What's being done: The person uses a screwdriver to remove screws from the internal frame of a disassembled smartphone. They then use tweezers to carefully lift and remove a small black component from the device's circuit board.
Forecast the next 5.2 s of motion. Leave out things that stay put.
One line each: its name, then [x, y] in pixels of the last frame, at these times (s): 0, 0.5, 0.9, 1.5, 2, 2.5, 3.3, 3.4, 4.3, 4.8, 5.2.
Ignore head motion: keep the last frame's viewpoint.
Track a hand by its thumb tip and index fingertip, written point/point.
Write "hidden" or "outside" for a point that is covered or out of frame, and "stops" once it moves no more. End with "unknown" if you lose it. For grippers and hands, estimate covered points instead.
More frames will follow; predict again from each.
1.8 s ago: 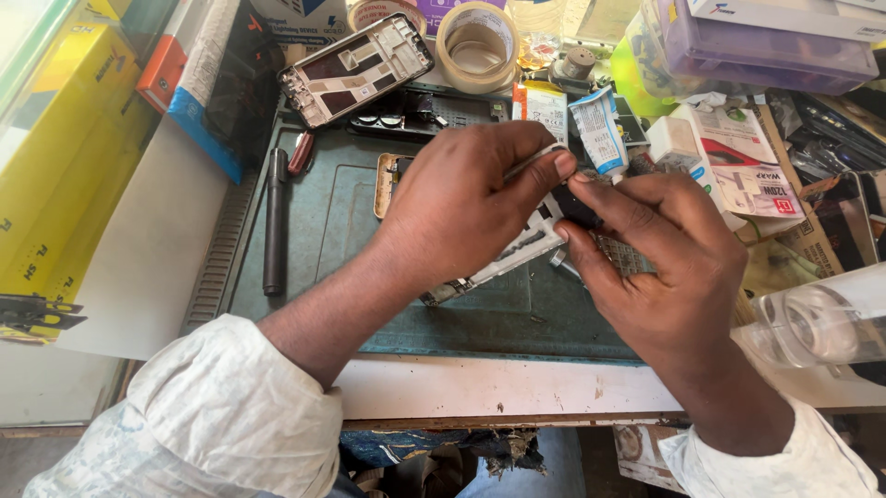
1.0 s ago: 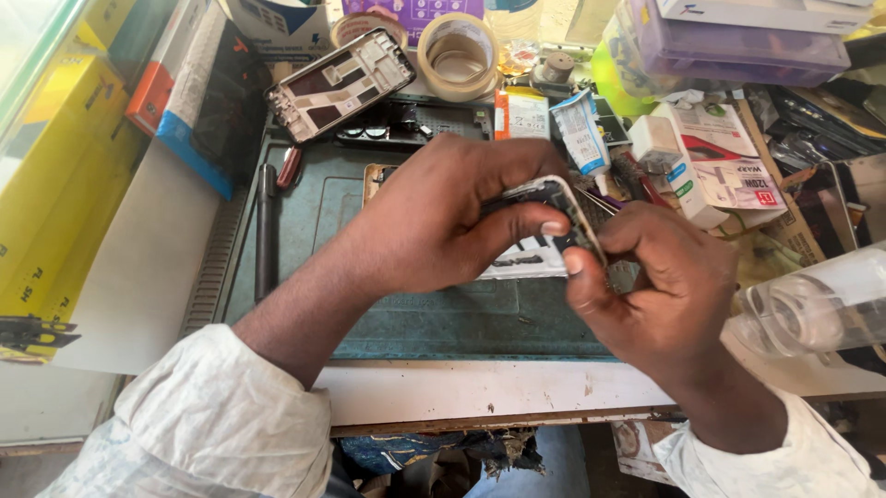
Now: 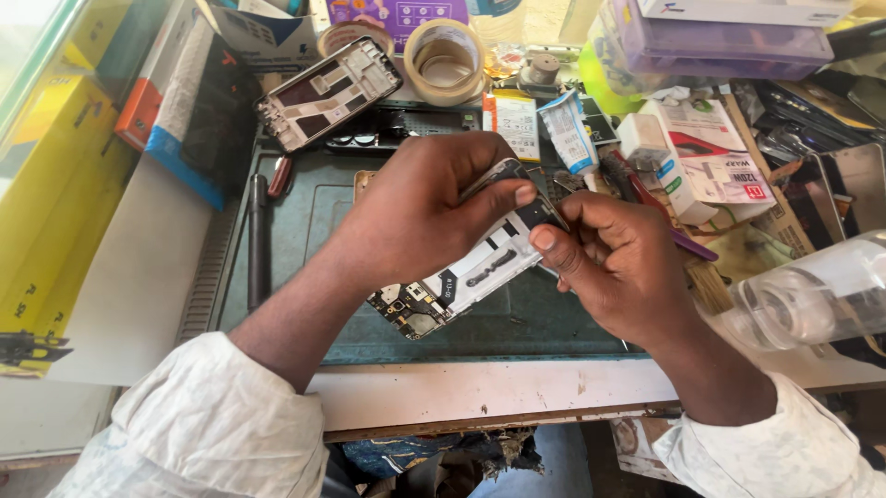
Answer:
opened smartphone with white inner frame and circuit board: [468, 260] [465, 265] [449, 267] [452, 268] [453, 268] [488, 259] [507, 269] [507, 269] [475, 257] stops
small black speaker module: [532, 202] [531, 207] [517, 203] [517, 202] [519, 205] [543, 223] [546, 263] [545, 263] [538, 216] stops
left hand: [531, 193]/[503, 197] [526, 204]/[480, 206] [515, 190]/[485, 199] [515, 197]/[490, 202] [517, 196]/[482, 198] [539, 219]/[530, 205] [537, 270]/[550, 258] [537, 272]/[551, 258] [532, 217]/[532, 189] [524, 230]/[536, 201] [522, 222]/[535, 196]
right hand: [541, 236]/[546, 243] [533, 238]/[543, 253] [533, 235]/[536, 201] [535, 223]/[539, 200] [527, 228]/[539, 208] [553, 252]/[574, 252] [537, 291]/[577, 288] [536, 289]/[578, 290] [526, 250]/[568, 219] [522, 256]/[573, 239] [527, 247]/[569, 219]

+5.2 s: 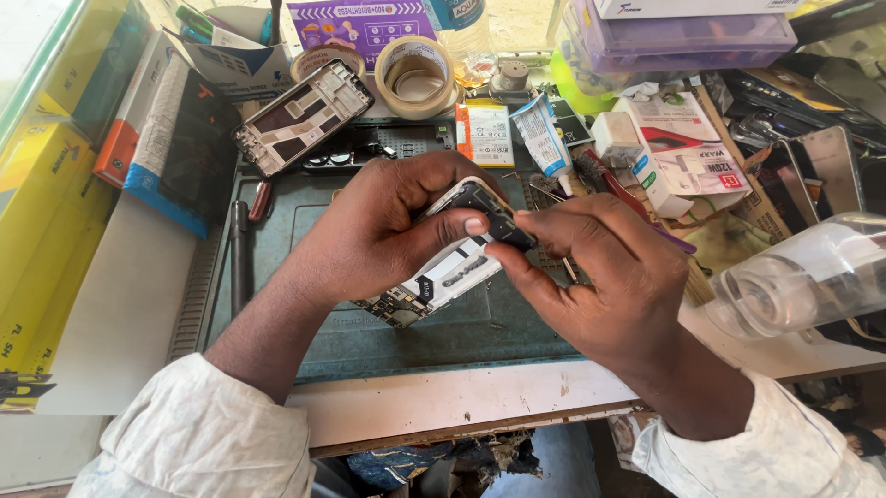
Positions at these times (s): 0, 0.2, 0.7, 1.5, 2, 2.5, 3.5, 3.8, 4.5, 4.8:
opened smartphone with white inner frame and circuit board: [440, 263] [439, 263] [446, 256] [438, 250] [437, 249] [446, 253] [451, 256] [449, 257] [458, 267] [455, 267]
small black speaker module: [496, 219] [497, 214] [528, 197] [543, 176] [539, 180] [526, 193] [535, 194] [532, 191] [500, 201] [497, 199]
left hand: [484, 227]/[498, 200] [484, 233]/[502, 189] [491, 214]/[497, 189] [475, 195]/[484, 174] [478, 192]/[487, 174] [484, 205]/[487, 184] [485, 203]/[474, 199] [484, 193]/[476, 194] [476, 205]/[490, 172] [474, 206]/[496, 167]
right hand: [495, 251]/[530, 221] [506, 242]/[533, 212] [545, 218]/[540, 197] [582, 191]/[558, 188] [578, 195]/[551, 183] [556, 220]/[536, 190] [546, 228]/[563, 185] [544, 223]/[558, 179] [511, 234]/[521, 190] [510, 234]/[517, 190]

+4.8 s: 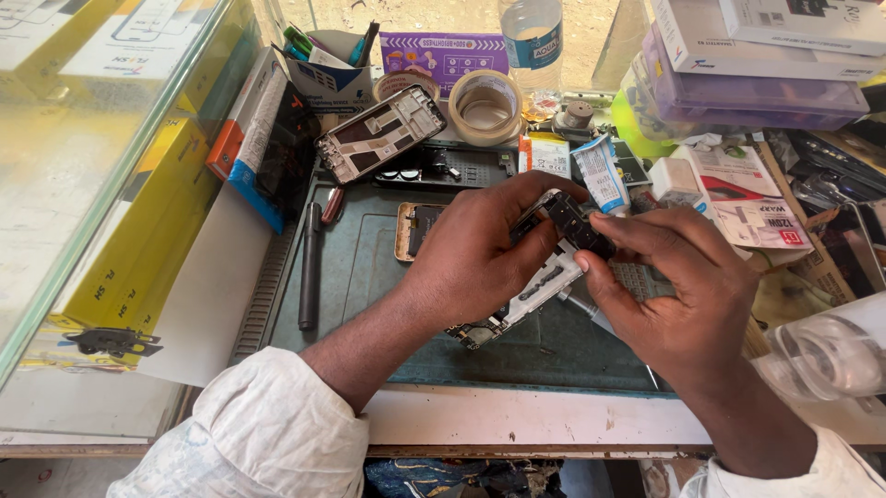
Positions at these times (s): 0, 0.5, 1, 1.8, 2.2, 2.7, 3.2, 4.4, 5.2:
opened smartphone with white inner frame and circuit board: [529, 284] [529, 285] [533, 284] [555, 294] [550, 298] [545, 302] [545, 306] [529, 285] [531, 286]
small black speaker module: [576, 224] [578, 228] [580, 226] [597, 262] [595, 266] [589, 275] [591, 286] [582, 246] [583, 250]
left hand: [555, 228]/[578, 194] [552, 238]/[587, 195] [573, 227]/[582, 202] [599, 248]/[600, 234] [602, 253]/[555, 250] [601, 256]/[579, 255] [589, 306]/[593, 273] [582, 243]/[575, 224] [584, 243]/[564, 228]
right hand: [583, 258]/[598, 218] [583, 258]/[601, 220] [583, 255]/[601, 222] [601, 280]/[613, 292] [599, 284]/[607, 299] [586, 300]/[613, 323] [584, 318]/[607, 331] [576, 275]/[617, 248] [579, 275]/[613, 259]

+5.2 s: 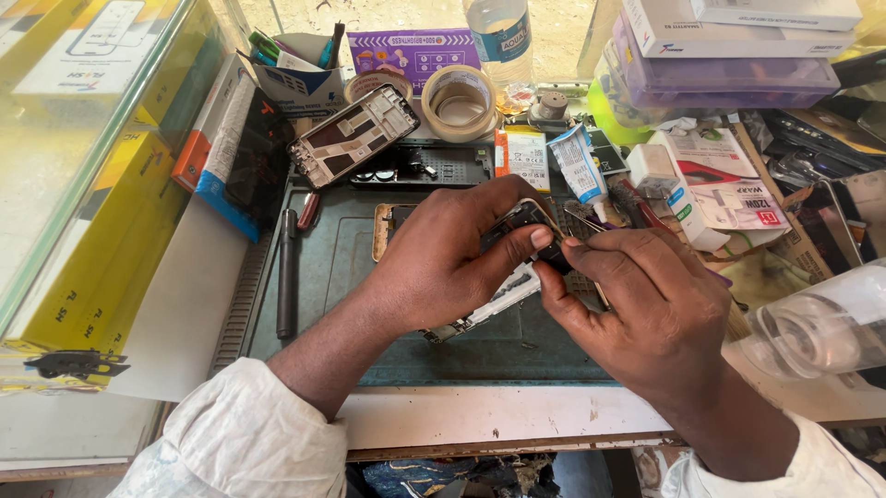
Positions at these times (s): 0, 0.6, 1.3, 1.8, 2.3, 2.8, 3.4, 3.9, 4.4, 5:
opened smartphone with white inner frame and circuit board: [498, 284] [498, 284] [501, 309] [498, 309] [464, 327] [459, 310] [460, 317] [447, 324] [444, 339] [426, 323]
small black speaker module: [548, 245] [550, 245] [550, 259] [546, 279] [534, 301] [527, 288] [521, 310] [500, 336] [499, 353] [481, 322]
left hand: [548, 237]/[529, 223] [545, 230]/[524, 232] [560, 273]/[538, 258] [560, 268]/[516, 257] [546, 299]/[512, 280] [527, 287]/[516, 253] [526, 298]/[532, 280] [514, 335]/[536, 313] [505, 361]/[505, 332] [491, 330]/[479, 280]
right hand: [546, 269]/[578, 252] [547, 268]/[579, 244] [549, 291]/[570, 302] [550, 290]/[570, 306] [539, 315]/[558, 315] [529, 305]/[550, 311] [533, 342]/[546, 279] [528, 333]/[531, 305] [530, 327]/[525, 300] [582, 329]/[599, 299]

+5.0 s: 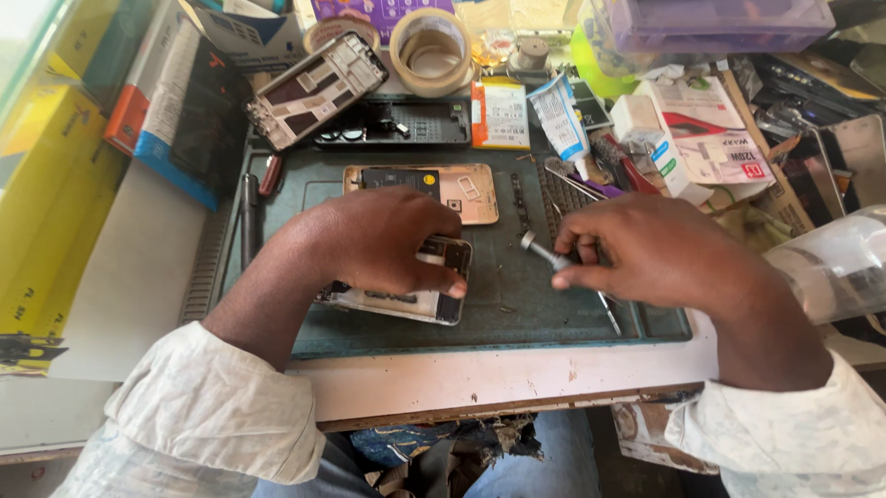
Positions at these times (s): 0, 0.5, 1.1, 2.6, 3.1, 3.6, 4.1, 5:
opened smartphone with white inner frame and circuit board: [395, 290] [395, 296] [390, 302] [404, 311] stops
small black speaker module: [453, 288] [457, 291] [452, 297] [468, 299] stops
gray precision screwdriver: [561, 264] [568, 223] [564, 222] [508, 257] [494, 268] [492, 270] [491, 274] [492, 289]
left hand: [462, 295]/[450, 245] [464, 297]/[450, 251] [459, 299]/[433, 258] [471, 306]/[445, 266] [471, 311]/[449, 269] stops
right hand: [556, 292]/[574, 262] [570, 242]/[554, 219] [577, 247]/[550, 155] [503, 288]/[495, 200] [487, 299]/[480, 213] [485, 300]/[480, 214] [486, 304]/[481, 217] [491, 317]/[481, 249]

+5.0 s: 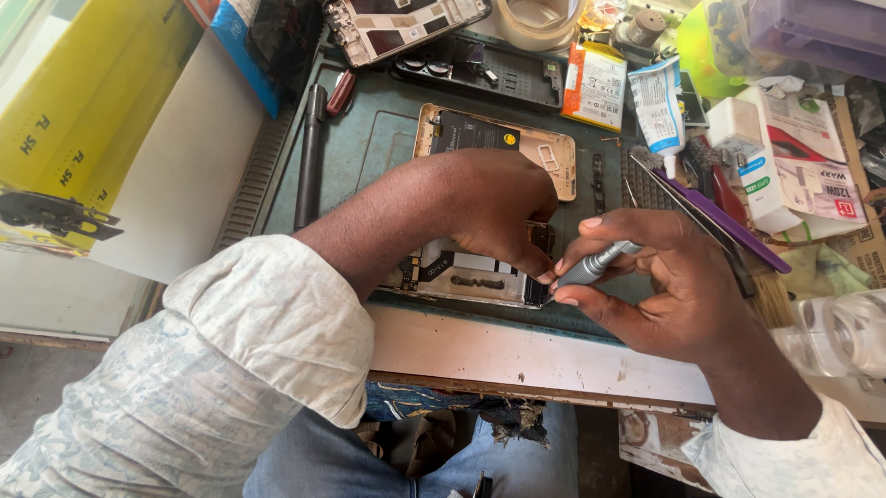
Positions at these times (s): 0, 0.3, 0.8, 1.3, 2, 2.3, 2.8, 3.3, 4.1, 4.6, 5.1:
small black speaker module: [536, 275] [538, 276] [537, 272] [537, 275] [535, 276] [533, 277] [532, 277] [538, 255] [533, 279] stops
gray precision screwdriver: [588, 268] [588, 271] [588, 307] [581, 312] [597, 303] [584, 299] [579, 310] [582, 306] [587, 298] [601, 296] [588, 288]
left hand: [542, 288]/[513, 240] [543, 285]/[513, 241] [538, 283]/[519, 234] [541, 279]/[524, 230] [535, 278]/[518, 235] [530, 275]/[518, 235] [541, 281]/[521, 232] stops
right hand: [571, 296]/[595, 222] [573, 297]/[595, 228] [577, 327]/[575, 286] [573, 329]/[577, 285] [570, 333]/[573, 275] [563, 327]/[573, 272] [573, 331]/[574, 293] [570, 347]/[567, 294] [564, 331]/[575, 287] [586, 329]/[588, 279] [555, 323]/[582, 265]

